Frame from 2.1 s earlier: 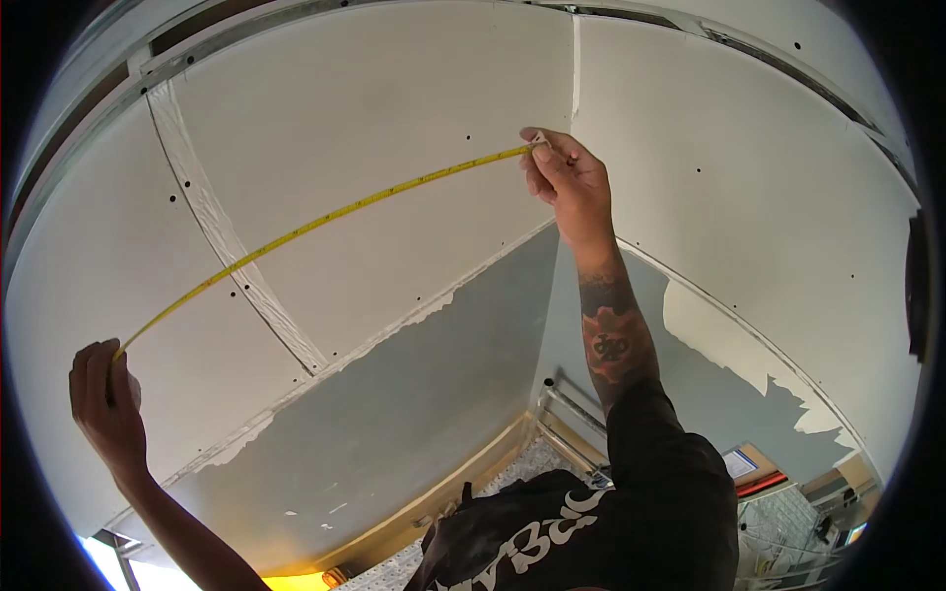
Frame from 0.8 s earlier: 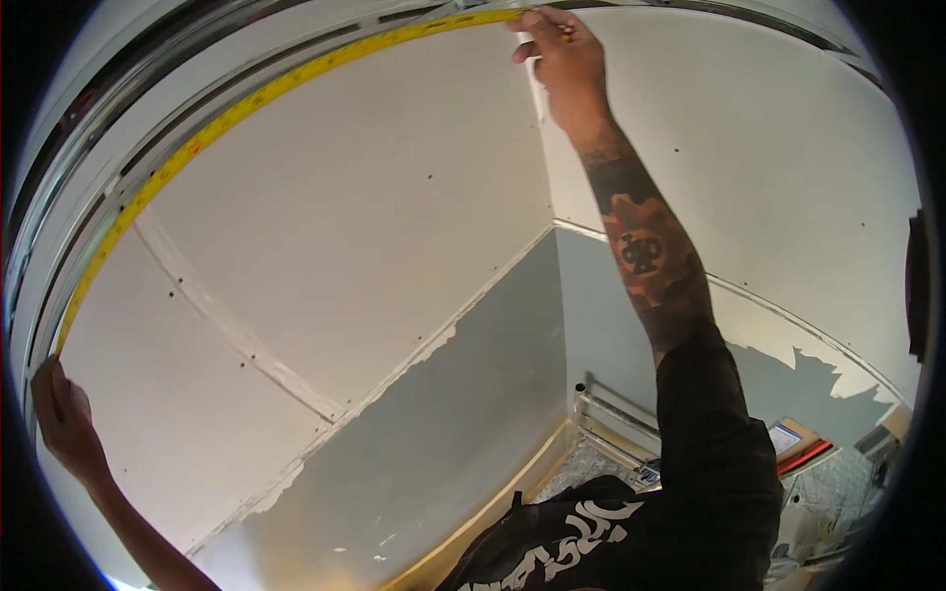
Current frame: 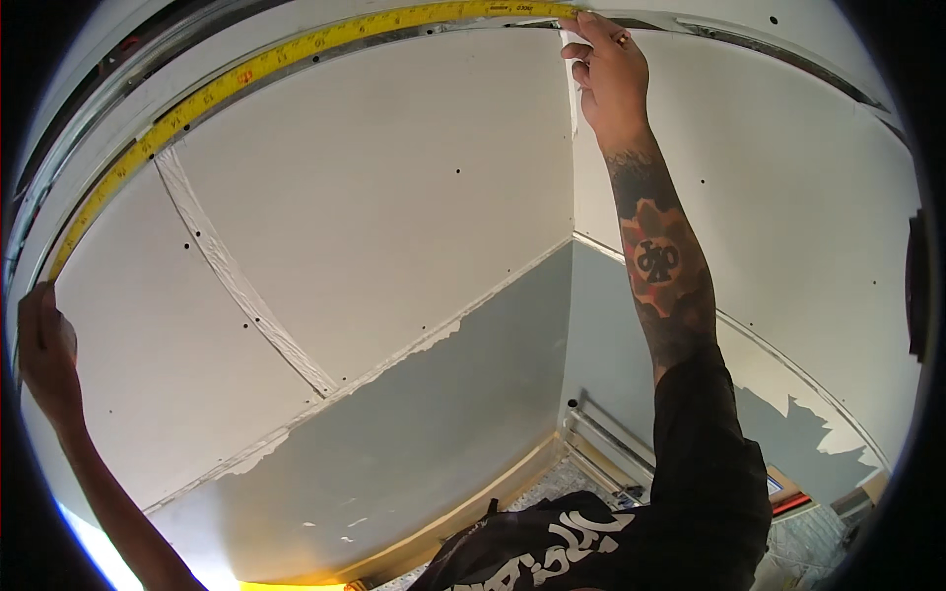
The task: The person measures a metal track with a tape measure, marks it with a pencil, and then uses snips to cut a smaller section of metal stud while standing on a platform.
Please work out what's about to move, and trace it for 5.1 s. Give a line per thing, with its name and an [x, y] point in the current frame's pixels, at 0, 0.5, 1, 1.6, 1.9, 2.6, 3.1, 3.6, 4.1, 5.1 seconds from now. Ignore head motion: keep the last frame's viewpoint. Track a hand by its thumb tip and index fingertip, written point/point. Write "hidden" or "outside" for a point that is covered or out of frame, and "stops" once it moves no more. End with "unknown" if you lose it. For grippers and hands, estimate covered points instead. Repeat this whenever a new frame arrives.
tape measure with yellow blade: [251, 68] [283, 98] [307, 68] [299, 58] [272, 107] [262, 185] [266, 134] [257, 136] [185, 172] [169, 128]
yellow pencil: [621, 40] [569, 46] [562, 45] [562, 43] [552, 60] [439, 135] [490, 99] hidden hidden hidden
left hand: [50, 308]/[44, 289] [76, 306]/[73, 293] [58, 303]/[58, 293] [44, 272]/[46, 258] [62, 307]/[61, 297] [126, 336]/[125, 340] [67, 356]/[67, 349] [87, 354]/[85, 346] [81, 355]/[75, 346] [41, 310]/[35, 292]
right hand: [585, 23]/[579, 18] [535, 41]/[526, 35] [530, 30]/[523, 31] [533, 28]/[523, 29] [518, 46]/[511, 46] [416, 96]/[412, 103] [480, 61]/[476, 63] [470, 45]/[481, 30] [475, 37]/[476, 28] [546, 25]/[550, 22]

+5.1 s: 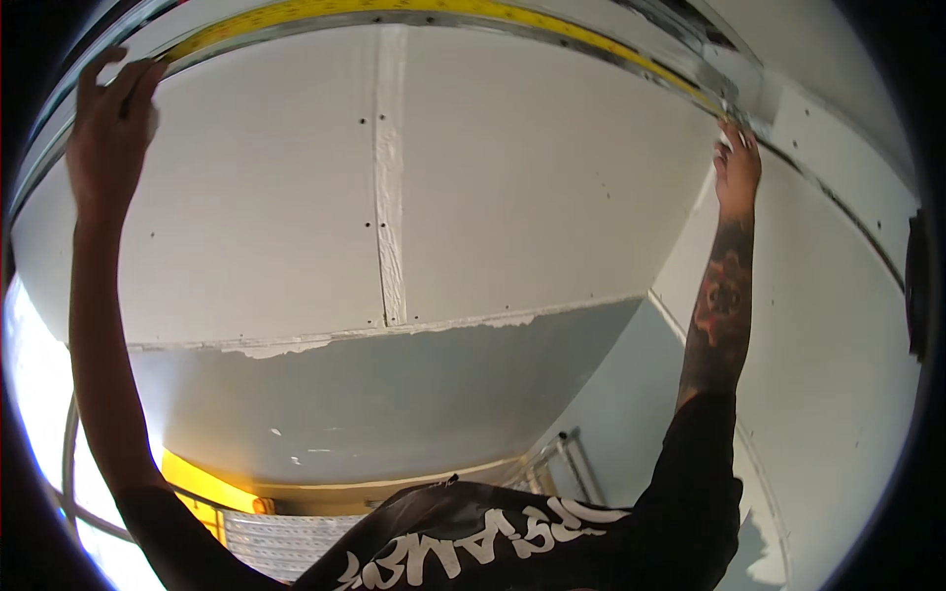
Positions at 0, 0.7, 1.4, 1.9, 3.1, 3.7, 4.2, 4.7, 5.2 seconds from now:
tape measure with yellow blade: [429, 4] [439, 11] [422, 8] [318, 213] [589, 121] [561, 47] [544, 27] [550, 23] [514, 13]
yellow pencil: hidden hidden hidden hidden [665, 169] [690, 155] [707, 145] [699, 107] [671, 23]
left hand: [142, 86]/[146, 64] [151, 76]/[154, 68] [157, 67]/[160, 62] [173, 161]/[165, 157] [486, 121]/[452, 127] [363, 40]/[364, 25] [377, 11]/[366, 8] [383, 7]/outside outside
right hand: [730, 123]/[731, 119] [695, 144]/[692, 129] outside [490, 296]/[483, 298] [686, 141]/[679, 134] [713, 120]/[713, 116] [731, 127]/[728, 120] [725, 137]/[721, 127] outside

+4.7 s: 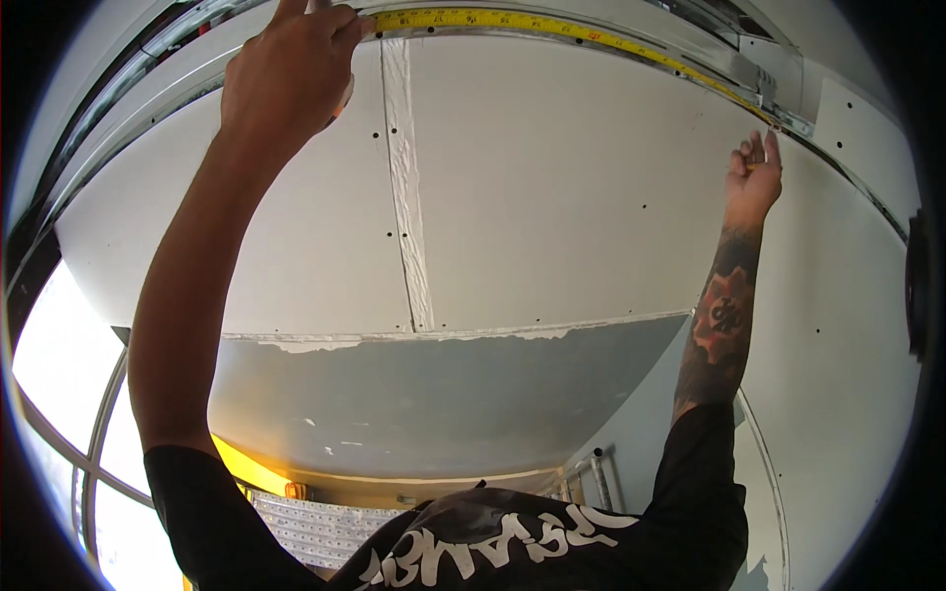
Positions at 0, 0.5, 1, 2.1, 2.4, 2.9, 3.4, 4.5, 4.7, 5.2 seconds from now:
tape measure with yellow blade: [540, 24] [496, 18] [474, 16] [473, 18] [474, 19] [410, 21] [295, 45] [380, 41] [297, 50] [198, 88]
yellow pencil: [730, 105] [660, 2] hidden hidden hidden hidden hidden outside outside [183, 48]
left hand: [361, 34]/[352, 24] [373, 22]/[360, 19] [368, 25]/[355, 24] [364, 28]/[348, 27] [369, 27]/[353, 27] [287, 49]/[280, 52] [160, 124]/[164, 108] [136, 137]/[151, 120] [147, 123]/[151, 116] [117, 164]/[124, 146]
right hand: [769, 140]/[765, 130] outside outside outside outside outside outside outside outside [172, 73]/[186, 60]

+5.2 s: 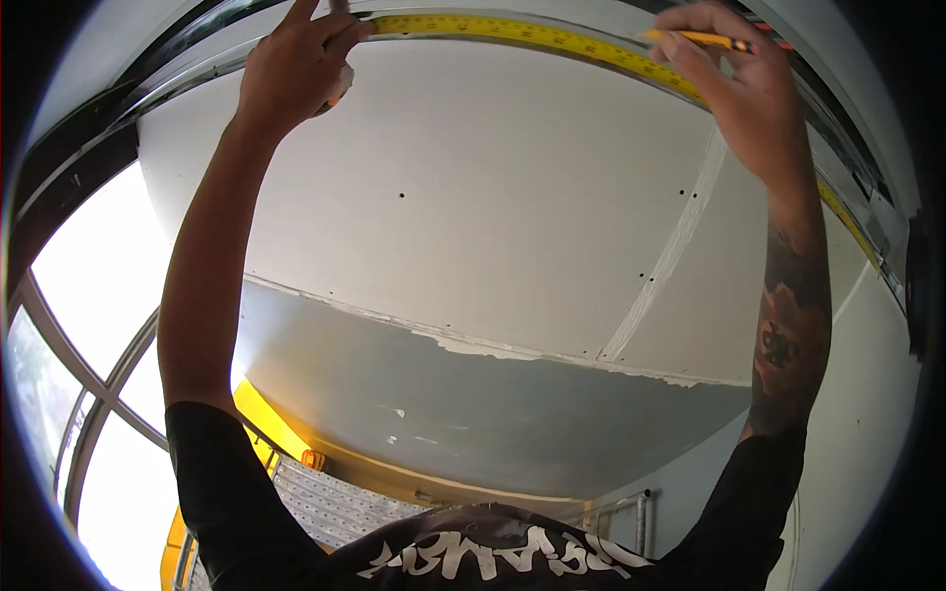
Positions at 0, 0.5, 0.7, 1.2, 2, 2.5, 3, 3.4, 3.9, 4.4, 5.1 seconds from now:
tape measure with yellow blade: [525, 34] [469, 25] [462, 26] [460, 25] [457, 29] [407, 34] [292, 43] [242, 58] [220, 66] [209, 69] [226, 61]
yellow pencil: [701, 38] outside outside outside outside outside outside [197, 41] [196, 51] [196, 51] [176, 38]
left hand: [340, 56]/[360, 39] [330, 39]/[337, 32] [339, 33]/[344, 32] [334, 39]/[343, 35] [348, 27]/[345, 25] [273, 68]/[282, 60] [173, 106]/[186, 90] [172, 95]/[177, 88] stops
right hand: [670, 43]/[666, 36] outside outside outside outside outside outside [189, 57]/[204, 49] [189, 58]/[205, 51] [190, 51]/[206, 46] [177, 50]/[179, 38]

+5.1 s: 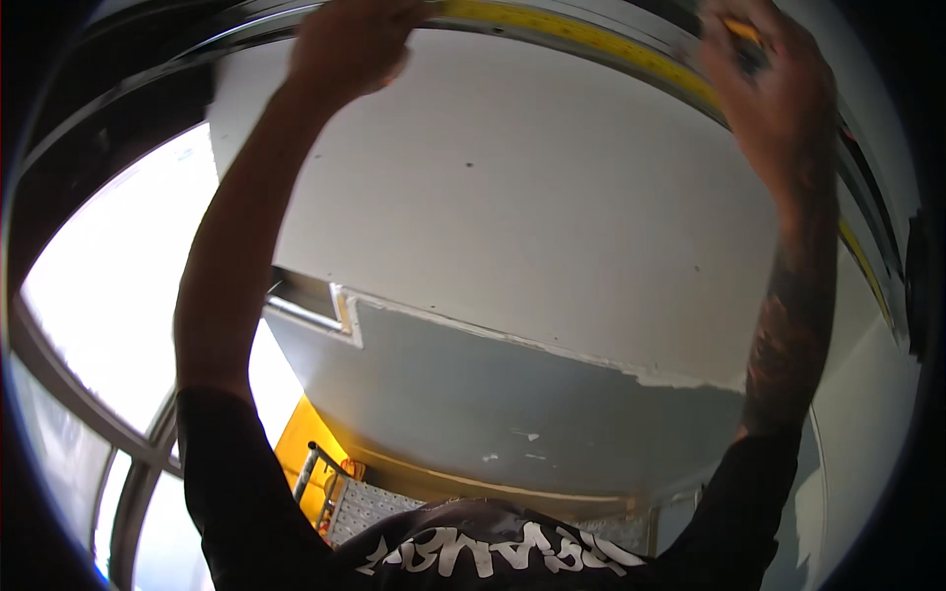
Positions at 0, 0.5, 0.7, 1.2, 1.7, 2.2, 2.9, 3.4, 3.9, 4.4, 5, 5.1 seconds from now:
tape measure with yellow blade: [584, 34] [512, 23] [471, 9] [361, 14] [314, 22] [288, 22] [270, 26] [270, 24] [265, 25] [281, 20] [429, 318] [433, 389]
yellow pencil: [742, 30] [745, 84] [716, 51] outside outside outside outside outside outside outside [346, 407] [401, 420]
left hand: [406, 21]/[419, 9] [289, 49]/[309, 27] [246, 55]/[264, 29] [212, 69]/[226, 48] [205, 62]/[212, 55] [207, 69]/[215, 45] [207, 59]/[213, 46] [206, 66]/[213, 47] [205, 58]/[209, 47] [206, 68]/[217, 45] [270, 301]/[282, 296] [320, 384]/[328, 381]
right hand: [712, 29]/[712, 11] [724, 79]/[717, 66] [689, 50]/[683, 39] outside outside [249, 5]/outside [244, 14]/[263, 3] [229, 20]/[254, 11] [227, 16]/[254, 10] [233, 6]/[254, 4] [333, 411]/[336, 403] [386, 428]/[391, 424]

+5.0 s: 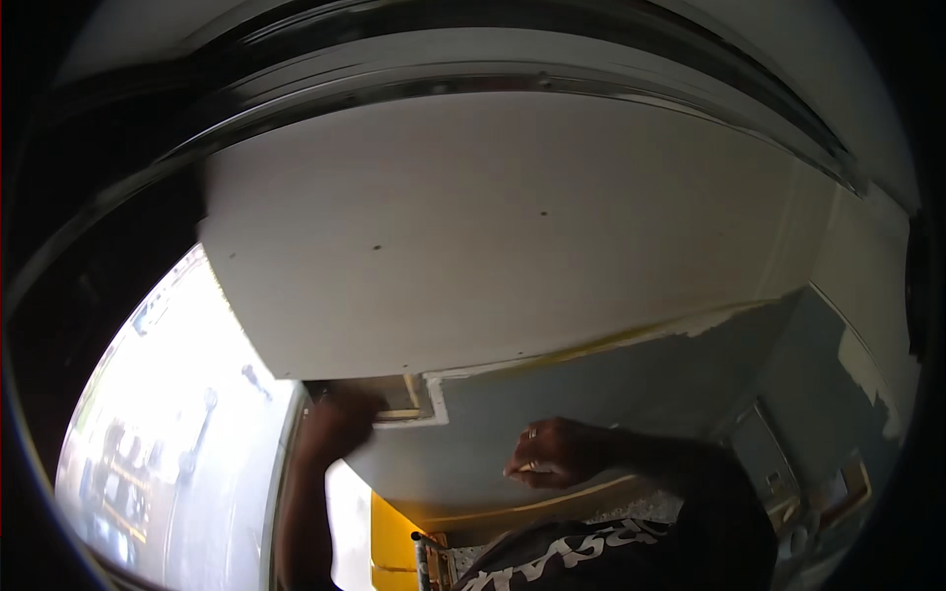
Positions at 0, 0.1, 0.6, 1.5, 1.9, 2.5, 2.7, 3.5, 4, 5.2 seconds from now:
tape measure with yellow blade: [532, 362] [536, 425] hidden hidden hidden hidden hidden outside [687, 573] [729, 582]
yellow pencil: [529, 468] [550, 458] [640, 422] hidden hidden [593, 374] [592, 382] [607, 462] hidden hidden
left hand: [363, 419]/[373, 409] [431, 474]/[435, 468] [469, 538]/[465, 538] outside outside [498, 561]/[496, 563] [495, 590]/outside outside [673, 587]/[677, 579] [738, 430]/[737, 432]
right hand: [520, 478]/[515, 471] [543, 472]/[541, 467] [628, 423]/[628, 421] [260, 54]/[304, 62] [290, 15]/[344, 10] [584, 379]/[576, 378] [582, 391]/[574, 391] [607, 473]/[608, 469] [677, 555]/[676, 564] [733, 576]/outside

